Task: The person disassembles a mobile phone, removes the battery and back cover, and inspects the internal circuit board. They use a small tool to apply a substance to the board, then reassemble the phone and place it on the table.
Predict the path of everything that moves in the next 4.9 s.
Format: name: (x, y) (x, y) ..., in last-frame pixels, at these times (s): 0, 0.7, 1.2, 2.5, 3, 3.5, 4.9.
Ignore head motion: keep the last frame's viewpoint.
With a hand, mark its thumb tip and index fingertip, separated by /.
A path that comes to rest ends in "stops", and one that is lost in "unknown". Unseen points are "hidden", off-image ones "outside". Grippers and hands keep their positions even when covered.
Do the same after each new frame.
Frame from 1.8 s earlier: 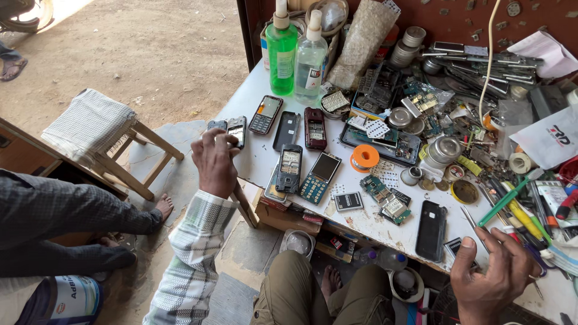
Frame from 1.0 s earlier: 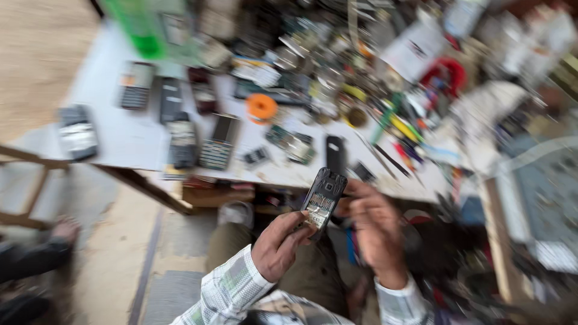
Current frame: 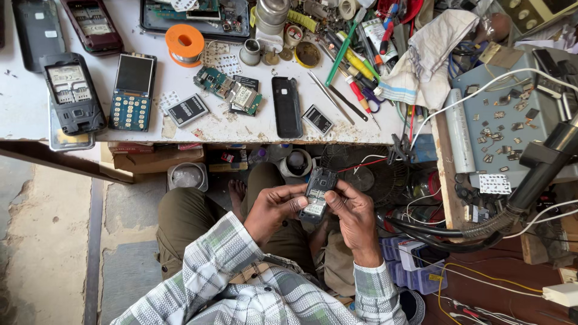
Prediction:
black phone body / rear frame: (317, 195) (310, 169) (301, 161) (238, 151) (244, 116) (253, 97) (249, 90)
thin black pry tool: (348, 103) (348, 103) (348, 103) hidden (310, 120) (273, 99) (267, 77)
left hand: (304, 201)/(309, 186) (292, 174)/(305, 161) (292, 177)/(292, 150) (208, 131)/(255, 119) (255, 120)/(233, 78) (268, 103)/(240, 63) (269, 94)/(235, 55)
right hand: (329, 193)/(324, 178) (325, 163)/(319, 147) (306, 190)/(314, 165) (389, 129)/(387, 97) (315, 134)/(308, 124) (272, 96)/(271, 79) (268, 82)/(270, 64)

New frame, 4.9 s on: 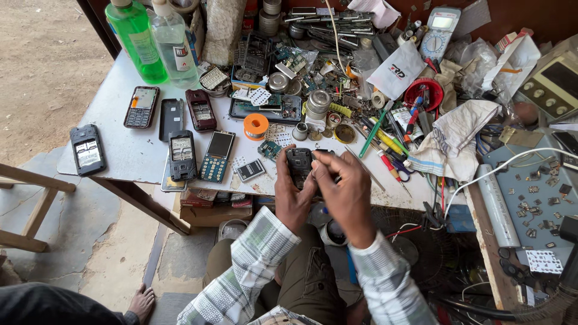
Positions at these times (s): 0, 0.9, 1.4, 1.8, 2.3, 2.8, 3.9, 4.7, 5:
black phone body / rear frame: (301, 168) (294, 164) (294, 164) (299, 165) (290, 164) (291, 163) (309, 167) (314, 166) (312, 163)
thin black pry tool: (315, 161) (310, 174) (314, 174) (317, 177) (312, 180) (315, 182) (388, 173) (392, 185) (392, 185)
left hand: (315, 172)/(293, 144) (305, 164)/(295, 146) (309, 165)/(290, 146) (310, 167)/(294, 143) (299, 160)/(290, 150) (304, 163)/(281, 144) (300, 161)/(296, 144) (309, 172)/(290, 133) (309, 169)/(288, 130)
right hand: (316, 164)/(317, 152) (315, 186)/(316, 172) (317, 185)/(315, 169) (319, 178)/(318, 166) (317, 190)/(316, 176) (319, 189)/(318, 173) (382, 172)/(388, 169) (323, 193)/(323, 181) (323, 189)/(324, 178)

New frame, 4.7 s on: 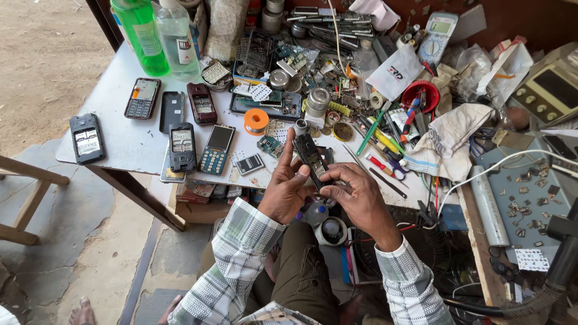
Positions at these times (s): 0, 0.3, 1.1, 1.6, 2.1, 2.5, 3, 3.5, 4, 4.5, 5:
black phone body / rear frame: (313, 162) (311, 160) (314, 156) (314, 160) (332, 153) (353, 157) (373, 170) (365, 178) (339, 188) (329, 183) (331, 183)
phone front cover with keypad: hidden hidden hidden (301, 163) (299, 163) (296, 172) (316, 176) (338, 166) (328, 161) stops
green and yellow phone circuit board: hidden hidden hidden hidden (332, 152) (354, 157) (373, 171) (364, 179) (337, 188) (329, 183) (330, 184)
left hand: (309, 169)/(290, 130) (309, 165)/(288, 127) (319, 181)/(290, 128) (316, 181)/(289, 129) (314, 180)/(292, 132) (300, 186)/(282, 146) (313, 196)/(296, 153) (320, 184)/(303, 139) (337, 197)/(331, 170) (323, 191)/(332, 169) (328, 189)/(330, 170)
right hand: (321, 190)/(322, 178) (321, 186)/(323, 175) (324, 182)/(329, 170) (329, 180)/(330, 169) (359, 168)/(351, 160) (378, 176)/(364, 164) (396, 194)/(381, 181) (388, 202)/(371, 192) (358, 215)/(350, 204) (340, 215)/(341, 201) (346, 209)/(340, 194)

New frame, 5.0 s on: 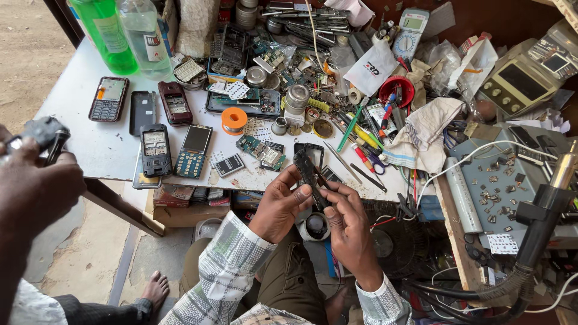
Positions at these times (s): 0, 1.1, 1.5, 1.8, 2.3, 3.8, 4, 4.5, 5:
black phone body / rear frame: (312, 181) (333, 167) (337, 166) (339, 164) (326, 161) (320, 164) stops
green and yellow phone circuit board: (311, 181) (308, 179) (303, 186) (287, 179) (290, 196) (319, 196) (320, 196) (324, 198) (325, 199)
left hand: (309, 187)/(310, 167) (304, 184)/(314, 170) (293, 186)/(306, 169) (278, 183)/(288, 164) (276, 196)/(293, 179) (304, 193)/(322, 180) (306, 194)/(323, 180) (313, 199)/(328, 182) (314, 198)/(330, 183)
right hand: (328, 206)/(322, 191) (357, 192)/(344, 182) (363, 186)/(352, 178) (367, 183)/(355, 177) (351, 172)/(338, 169) (323, 226)/(335, 204) (323, 227)/(336, 204) (319, 229)/(338, 203) (320, 231)/(342, 208)

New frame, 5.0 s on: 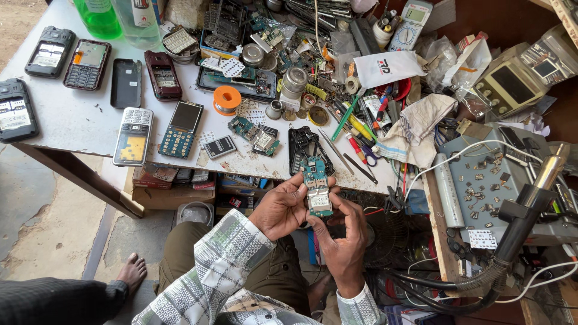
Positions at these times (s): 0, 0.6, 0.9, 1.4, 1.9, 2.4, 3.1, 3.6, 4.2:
green and yellow phone circuit board: (317, 187) (329, 189) (332, 192) (327, 193) (325, 195) (322, 198) (318, 203) (311, 204) (309, 205)
left hand: (306, 185)/(322, 171) (315, 190)/(323, 168) (319, 191)/(322, 172) (317, 190)/(318, 170) (317, 189)/(318, 163) (306, 186)/(320, 166) (296, 194)/(312, 172) (292, 196)/(302, 173) (290, 195)/(302, 174)
right hand: (310, 218)/(333, 196) (331, 212)/(334, 192) (352, 213)/(331, 200) (346, 214)/(327, 202) (332, 223)/(332, 205) (322, 227)/(349, 201) (321, 233)/(355, 213) (317, 232)/(348, 212) (314, 234)/(345, 214)

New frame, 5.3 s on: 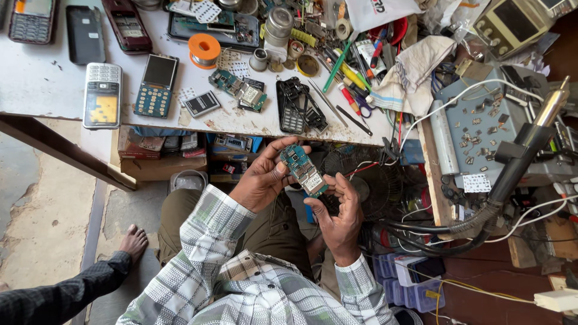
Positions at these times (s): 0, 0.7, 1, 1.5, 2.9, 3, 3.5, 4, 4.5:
green and yellow phone circuit board: (303, 171) (306, 173) (302, 170) (289, 165) (237, 130) stops
small red screwdriver with white cap: (351, 101) (351, 101) (351, 101) (351, 101) (293, 114) (294, 113) (285, 113) (289, 111) (287, 100)
left hand: (283, 161)/(293, 140) (287, 168)/(287, 149) (284, 164)/(285, 145) (285, 174)/(279, 140) (250, 139)/(233, 117) stops
right hand: (308, 200)/(339, 175) (328, 192)/(323, 178) (325, 191)/(318, 178) (313, 183)/(309, 175) (280, 120)/(308, 89) (281, 120)/(309, 88) (277, 125)/(300, 93) (289, 106)/(300, 88) (292, 101)/(298, 76)

